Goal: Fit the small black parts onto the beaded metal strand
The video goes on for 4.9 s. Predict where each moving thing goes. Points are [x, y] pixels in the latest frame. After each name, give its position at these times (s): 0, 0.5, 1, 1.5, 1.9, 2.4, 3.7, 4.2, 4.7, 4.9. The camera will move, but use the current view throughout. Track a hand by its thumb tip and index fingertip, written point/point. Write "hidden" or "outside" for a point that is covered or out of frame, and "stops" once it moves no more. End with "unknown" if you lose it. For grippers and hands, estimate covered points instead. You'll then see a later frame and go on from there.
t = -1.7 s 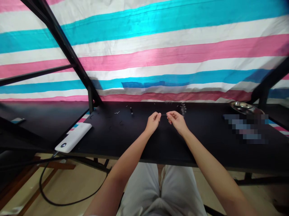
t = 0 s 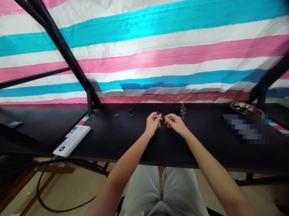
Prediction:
small black cap: [159, 115] [157, 119] [174, 117] [175, 117] stops
small translucent gray tube: [164, 118] [167, 121] [183, 118] stops
small black cap: [131, 112] [131, 112] [131, 112] [131, 112] [131, 112] [131, 112] [160, 118] [157, 118] [152, 116] [161, 118]
small translucent gray tube: [131, 115] [131, 115] [131, 115] [131, 115] [131, 115] [131, 115] [165, 117] [164, 118] [165, 128] [179, 122]
left hand: [162, 115]/[160, 115] [163, 117]/[160, 118] [175, 120]/[174, 120] [176, 118]/[175, 119] [176, 120]/[174, 119] [141, 123]/[134, 124] [164, 119]/[162, 118] [160, 116]/[158, 116] [158, 115]/[155, 117] [164, 120]/[162, 119]
right hand: [165, 118]/[165, 119] [170, 126]/[170, 126] [184, 120]/[185, 120] [184, 121]/[184, 121] [183, 121]/[184, 121] [176, 124]/[179, 127] [166, 119]/[166, 118] [166, 121]/[166, 120] [170, 131]/[170, 131] [179, 130]/[180, 131]

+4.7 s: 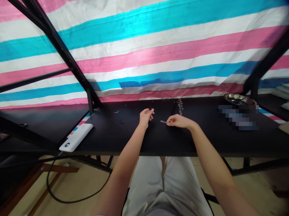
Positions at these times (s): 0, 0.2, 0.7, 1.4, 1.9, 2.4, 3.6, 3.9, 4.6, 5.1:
small black cap: [150, 110] [159, 113] [171, 113] [170, 114] [170, 114] [170, 115] [170, 112] [168, 110] [167, 108] [168, 107]
small translucent gray tube: [163, 122] [176, 116] [181, 116] [181, 117] [181, 117] [181, 116] [175, 115] [173, 113] [170, 113] [171, 110]
left hand: [155, 110]/[153, 112] [162, 114]/[160, 113] [173, 115]/[171, 114] [173, 118]/[168, 113] [173, 118]/[171, 114] [173, 116]/[171, 115] [173, 114]/[172, 115] [171, 112]/[170, 112] [168, 105]/[170, 106] [166, 103]/[168, 105]
right hand: [167, 124]/[168, 124] [176, 122]/[177, 123] [181, 117]/[182, 118] [180, 120]/[185, 117] [180, 119]/[184, 117] [180, 118]/[182, 118] [173, 119]/[175, 119] [172, 115]/[172, 116] [169, 115]/[170, 115] [170, 112]/[172, 113]

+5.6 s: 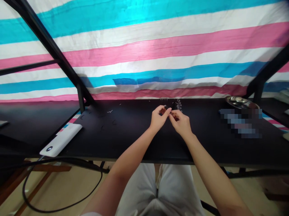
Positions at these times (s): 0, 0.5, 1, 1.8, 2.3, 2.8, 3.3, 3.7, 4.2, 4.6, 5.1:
small black cap: [171, 113] [171, 113] [171, 113] [171, 113] [171, 114] [162, 113] [156, 107] [156, 109] [149, 111] [152, 114] [153, 114]
small translucent gray tube: [179, 115] [179, 115] [179, 115] [179, 115] [179, 116] [178, 115] [179, 115] [178, 113] [156, 110] [156, 114] [156, 115]
small black cap: [166, 110] [132, 109] stops
small translucent gray tube: [170, 113] [134, 112] hidden hidden [131, 114] stops
left hand: [171, 109]/[168, 112] [136, 110]/[133, 112] [133, 113]/[132, 113] [137, 120]/[134, 120] [171, 121]/[173, 110] [164, 116]/[163, 109] [157, 106]/[154, 104] [156, 109]/[156, 109] [150, 113]/[150, 111] [152, 114]/[152, 112] [154, 115]/[153, 113]
right hand: [169, 115]/[170, 115] [168, 117]/[167, 118] [169, 117]/[168, 118] [192, 113]/[191, 114] [179, 119]/[182, 117] [178, 117]/[180, 116] [178, 117]/[180, 117] [178, 116]/[179, 117] [158, 114]/[158, 114] [157, 117]/[157, 117] [156, 116]/[156, 116]

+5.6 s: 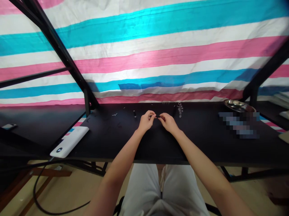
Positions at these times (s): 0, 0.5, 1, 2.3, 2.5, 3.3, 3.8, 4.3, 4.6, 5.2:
small black cap: [157, 116] [158, 116] [158, 117] [143, 112] [140, 112] stops
small translucent gray tube: [159, 117] [160, 117] [160, 118] [143, 114] [140, 115] stops
left hand: [155, 115]/[155, 114] [156, 117]/[156, 117] [156, 117]/[155, 117] [125, 114]/[126, 116] [125, 115]/[125, 116] [124, 115]/[124, 117] [121, 113]/[122, 116] [159, 122]/[157, 124] [169, 119]/[171, 112] [170, 114]/[171, 113]
right hand: [160, 118]/[159, 117] [158, 119]/[158, 116] [158, 119]/[156, 118] [142, 115]/[145, 116] [140, 116]/[142, 117] [138, 118]/[140, 116] [144, 120]/[146, 119] [165, 125]/[163, 124] [178, 123]/[179, 123] [179, 116]/[180, 116]

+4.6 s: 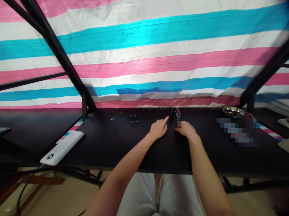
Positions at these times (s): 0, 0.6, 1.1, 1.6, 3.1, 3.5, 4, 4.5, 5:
small black cap: [171, 118] [167, 119] [155, 123] [154, 123] [154, 123] [154, 122] [157, 124] [159, 124] [155, 123]
small translucent gray tube: [178, 122] [178, 121] [164, 123] [163, 123] [162, 124] [161, 124] [161, 124] [161, 125] [154, 125]
left hand: [167, 125]/[169, 118] [168, 120]/[169, 119] [156, 121]/[154, 121] [156, 121]/[154, 121] [157, 123]/[155, 121] [155, 121]/[154, 120] [158, 125]/[157, 124] [159, 126]/[158, 124] [133, 118]/[133, 118]
right hand: [176, 129]/[177, 129] [177, 122]/[178, 122] [165, 125]/[164, 125] [163, 126]/[163, 126] [165, 127]/[163, 125] [164, 127]/[161, 125] [163, 127]/[161, 124] [160, 127]/[159, 124] [154, 127]/[153, 126]

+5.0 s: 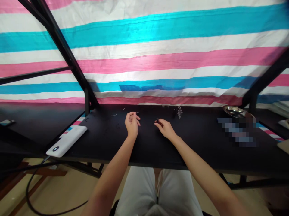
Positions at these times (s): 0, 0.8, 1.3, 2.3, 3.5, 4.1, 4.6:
small black cap: [157, 120] [142, 115] stops
small translucent gray tube: [156, 122] [142, 118] stops
left hand: [136, 114]/[136, 114] [129, 117]/[128, 116] [129, 117]/[128, 116] [172, 123]/[175, 114] [170, 113]/[169, 114] [171, 114]/[170, 115] [174, 115]/[172, 118]
right hand: [156, 124]/[155, 123] [141, 118]/[144, 119] [142, 120]/[144, 118] [180, 120]/[183, 119] [177, 118]/[175, 117] [177, 120]/[176, 119] [172, 119]/[172, 118]

